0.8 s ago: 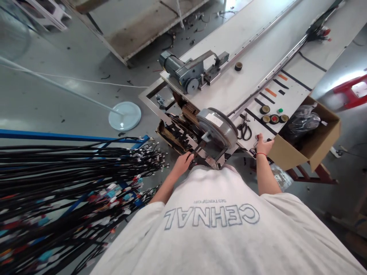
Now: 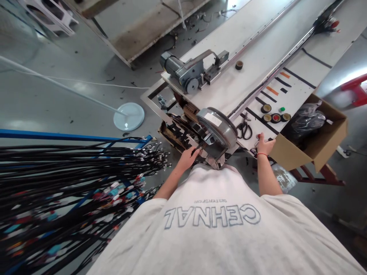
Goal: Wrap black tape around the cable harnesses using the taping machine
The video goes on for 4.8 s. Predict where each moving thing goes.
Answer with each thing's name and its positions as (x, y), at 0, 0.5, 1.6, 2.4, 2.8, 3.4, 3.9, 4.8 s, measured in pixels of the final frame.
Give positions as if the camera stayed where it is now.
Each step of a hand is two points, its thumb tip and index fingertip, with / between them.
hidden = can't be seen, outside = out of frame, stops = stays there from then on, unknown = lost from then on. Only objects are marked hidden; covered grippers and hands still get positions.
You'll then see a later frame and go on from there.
left hand: (199, 150)/(198, 154) (192, 160)/(191, 165) (199, 148)/(199, 150) (188, 167)/(186, 172) (192, 160)/(191, 165) (199, 151)/(199, 155) (200, 140)/(200, 149) (192, 154)/(195, 161)

